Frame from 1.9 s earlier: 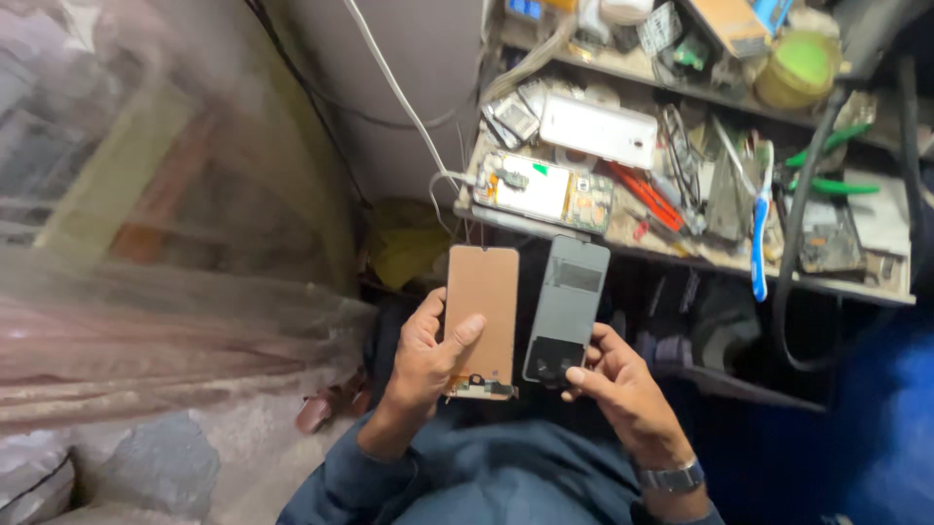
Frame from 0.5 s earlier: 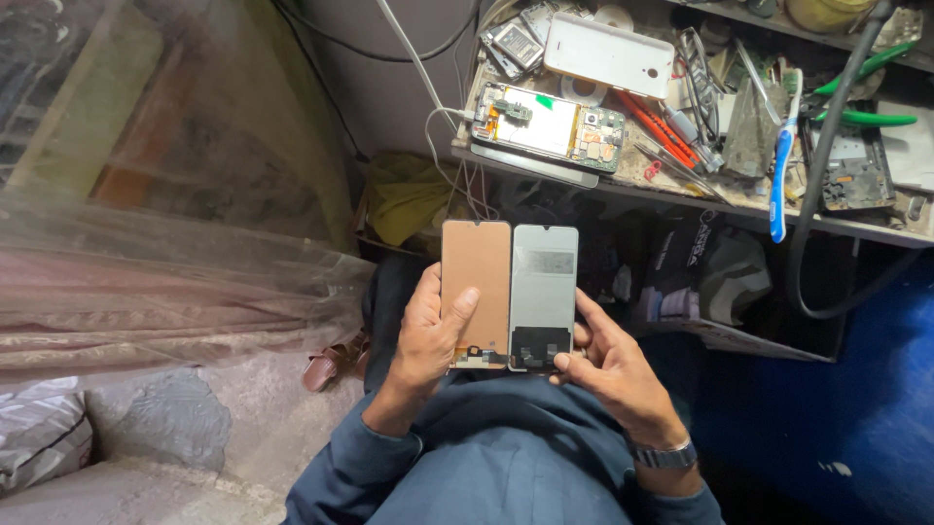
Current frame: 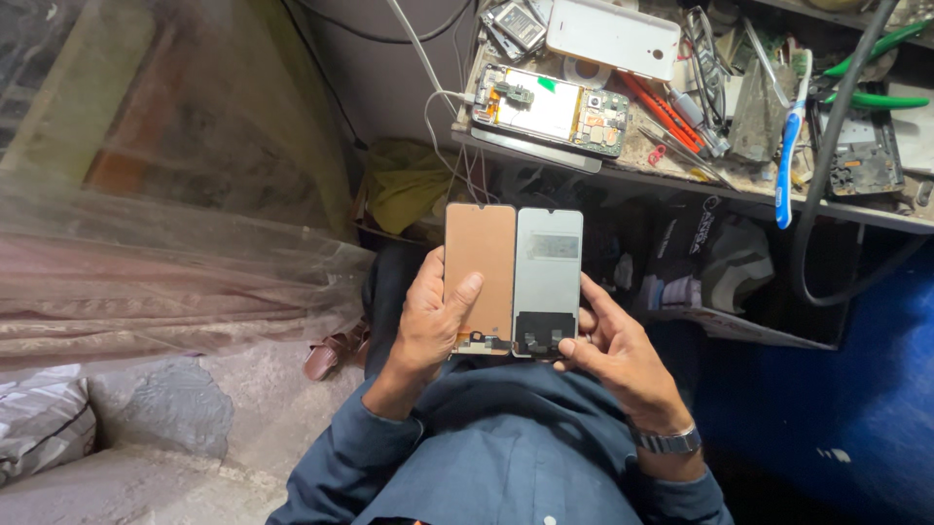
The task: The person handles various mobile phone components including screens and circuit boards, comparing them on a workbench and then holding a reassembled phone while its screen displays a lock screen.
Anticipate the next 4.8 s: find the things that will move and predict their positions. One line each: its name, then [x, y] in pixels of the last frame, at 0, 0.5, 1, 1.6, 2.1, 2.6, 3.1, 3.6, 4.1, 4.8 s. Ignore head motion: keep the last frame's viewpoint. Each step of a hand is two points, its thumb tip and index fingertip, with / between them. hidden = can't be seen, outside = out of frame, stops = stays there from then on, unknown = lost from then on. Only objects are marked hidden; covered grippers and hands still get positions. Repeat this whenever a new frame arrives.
copper-backed phone screen: [479, 279] [480, 280] [481, 284] [481, 284] [493, 287] [497, 286] [498, 286] [502, 284] [509, 283] hidden
silver-backed phone screen: [547, 283] [549, 283] [550, 287] [551, 287] [561, 290] [564, 290] [565, 290] [568, 287] [574, 286] [506, 305]
left hand: [477, 276]/[477, 247] [478, 279]/[478, 251] [478, 282]/[479, 256] [478, 282]/[481, 258] [490, 285]/[492, 257] [496, 281]/[496, 256] [496, 281]/[497, 256] [498, 279]/[501, 252] [505, 285]/[510, 253] [466, 277]/[539, 255]
right hand: [561, 342]/[564, 270] [561, 345]/[568, 271] [563, 346]/[569, 274] [563, 348]/[571, 274] [579, 308]/[562, 287] [582, 304]/[563, 284] [582, 300]/[564, 279] [586, 300]/[566, 280] [588, 294]/[565, 281] [520, 321]/[523, 295]

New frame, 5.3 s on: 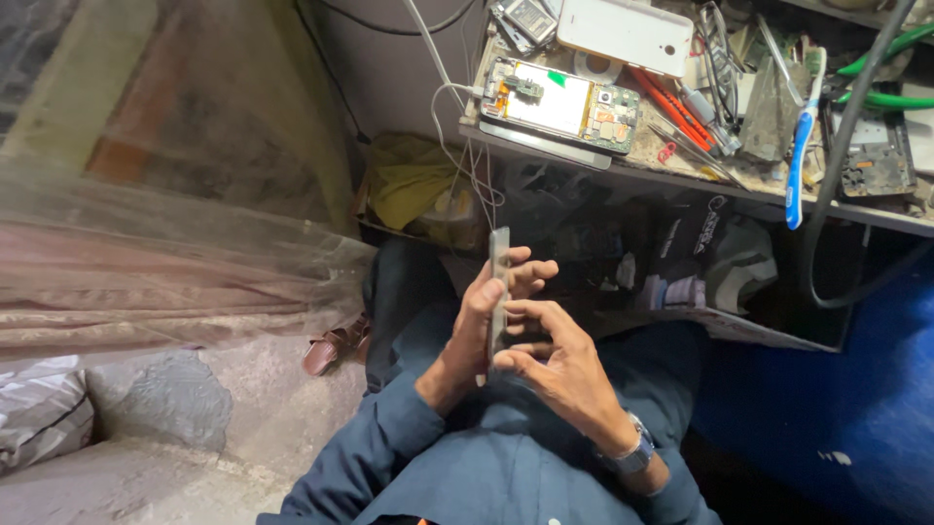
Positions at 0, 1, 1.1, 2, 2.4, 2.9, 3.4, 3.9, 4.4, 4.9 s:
copper-backed phone screen: hidden [508, 291] [506, 288] hidden hidden hidden [511, 292] [522, 315] [519, 314] [494, 290]
silver-backed phone screen: [498, 303] hidden hidden [491, 271] [491, 276] [483, 285] hidden hidden hidden [497, 290]
left hand: [496, 283]/[528, 253] [539, 300]/[498, 241] [532, 293]/[501, 240] [477, 231]/[515, 232] [455, 234]/[519, 246] [464, 249]/[488, 232] [540, 302]/[514, 238] [556, 330]/[523, 239] [544, 317]/[516, 245] [491, 245]/[479, 196]
right hand: [495, 360]/[506, 309] [522, 372]/[498, 301] [523, 380]/[494, 304] [496, 362]/[504, 311] [512, 351]/[518, 315] [523, 364]/[515, 311] [526, 363]/[515, 314] [545, 380]/[522, 332] [542, 379]/[518, 327] [509, 382]/[504, 320]

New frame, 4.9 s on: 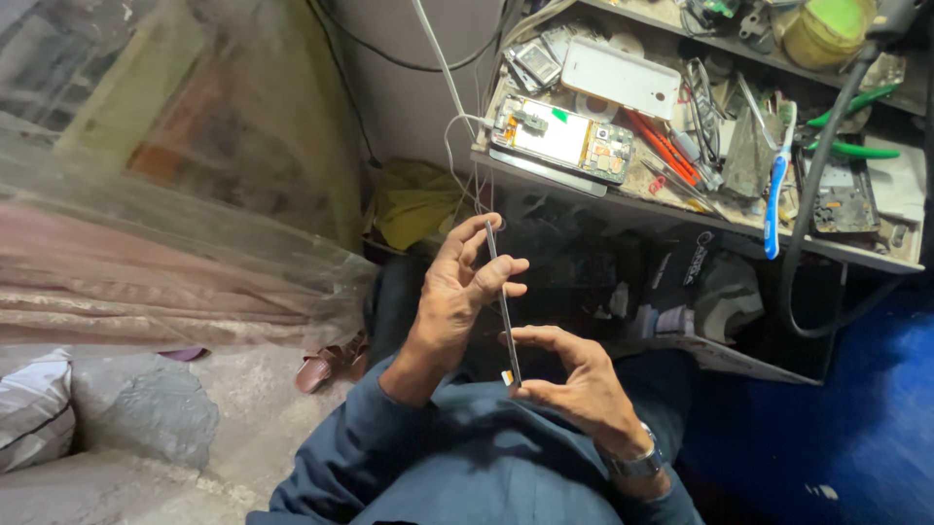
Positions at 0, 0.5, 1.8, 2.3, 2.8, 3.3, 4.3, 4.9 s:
copper-backed phone screen: [502, 305] [501, 287] [503, 295] [504, 298] [505, 298] [504, 301] [510, 322] [508, 321]
silver-backed phone screen: [505, 305] [504, 285] [513, 292] [516, 295] [514, 297] [510, 301] hidden hidden
left hand: [503, 261]/[493, 215] [497, 244]/[483, 221] [521, 256]/[502, 226] [523, 261]/[504, 227] [520, 264]/[510, 224] [518, 265]/[511, 224] [532, 296]/[519, 235] [537, 290]/[517, 243]
right hand: [512, 396]/[509, 335] [525, 354]/[514, 324] [516, 373]/[516, 327] [517, 376]/[515, 332] [512, 380]/[515, 342] [506, 384]/[507, 348] [523, 361]/[504, 322] [526, 343]/[503, 329]

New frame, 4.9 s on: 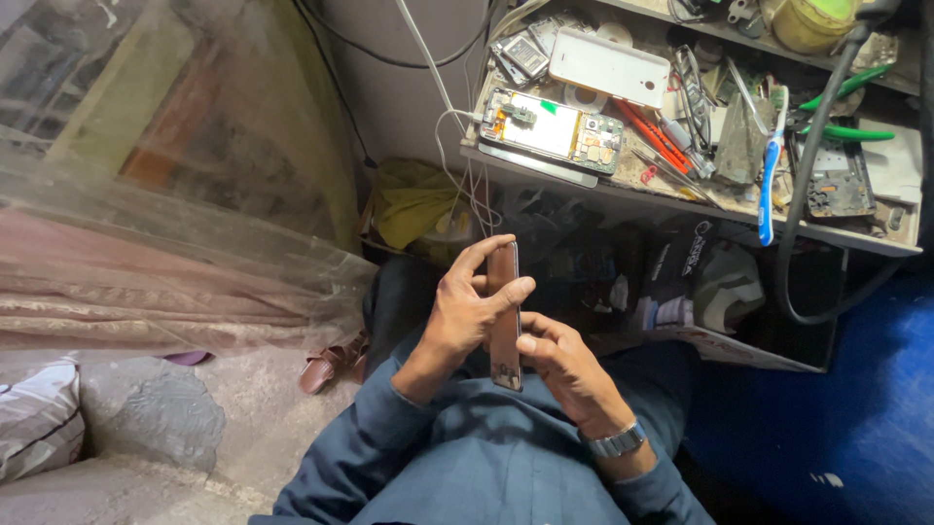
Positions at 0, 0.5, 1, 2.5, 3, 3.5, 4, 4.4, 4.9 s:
copper-backed phone screen: [504, 315] [505, 314] [497, 310] [477, 302] [470, 307] [479, 317] [489, 319] stops
silver-backed phone screen: hidden hidden [514, 311] [536, 303] [556, 308] [563, 321] [558, 326] stops
left hand: [530, 283]/[510, 238] [529, 282]/[507, 238] [504, 274]/[496, 229] [458, 266]/[498, 226] [458, 269]/[491, 242] [473, 280]/[510, 271] [483, 280]/[511, 290] [483, 282]/[511, 292] [488, 289]/[514, 294]
right hand: [522, 337]/[499, 323] [526, 333]/[499, 326] [531, 336]/[507, 319] [557, 328]/[517, 299] [589, 339]/[538, 307] [608, 330]/[543, 319] [598, 335]/[540, 325] stops

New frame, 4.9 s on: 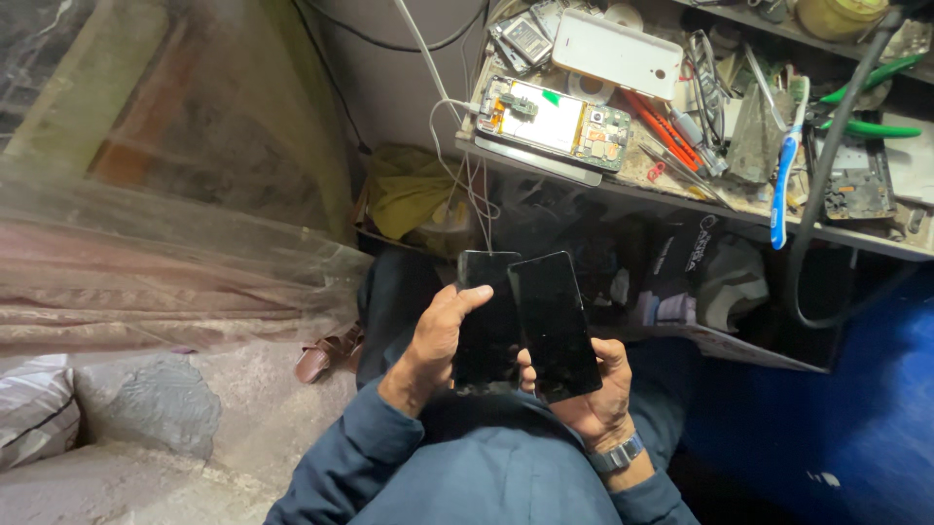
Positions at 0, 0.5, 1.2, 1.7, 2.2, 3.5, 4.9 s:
copper-backed phone screen: [486, 321] [484, 320] [472, 317] [459, 311] [456, 315] [462, 323] [511, 314]
silver-backed phone screen: [555, 327] [555, 326] [526, 336] [503, 332] [491, 331] [612, 310] [725, 343]
left hand: [485, 289]/[512, 294] [486, 285]/[504, 291] [495, 297]/[501, 274] [484, 292]/[491, 265] [491, 302]/[493, 284] [429, 260]/[486, 254] [502, 280]/[506, 258]
right hand: [598, 337]/[541, 327] [601, 339]/[539, 325] [567, 340]/[519, 339] [526, 334]/[506, 333] [513, 341]/[499, 336] [625, 341]/[607, 313] [729, 344]/[681, 333]

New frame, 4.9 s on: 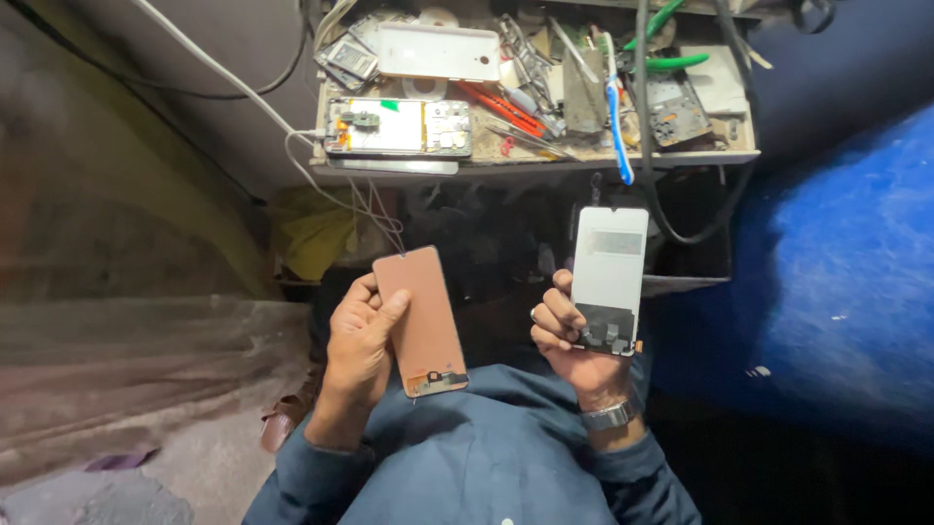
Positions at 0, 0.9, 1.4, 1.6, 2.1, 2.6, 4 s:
copper-backed phone screen: [420, 322] [426, 319] [424, 320] [426, 322] [426, 319] [427, 320] [398, 299]
silver-backed phone screen: [607, 281] [579, 283] [579, 282] [581, 282] [577, 280] [569, 282] [564, 40]
left hand: [400, 294]/[400, 272] [409, 286]/[401, 269] [409, 287]/[397, 271] [410, 288]/[400, 272] [409, 286]/[403, 270] [411, 287]/[405, 272] [381, 292]/[381, 257]
right hand: [610, 281]/[570, 286] [585, 281]/[544, 287] [582, 284]/[540, 286] [585, 281]/[541, 286] [580, 278]/[538, 288] [599, 324]/[536, 293] [576, 75]/[587, 62]

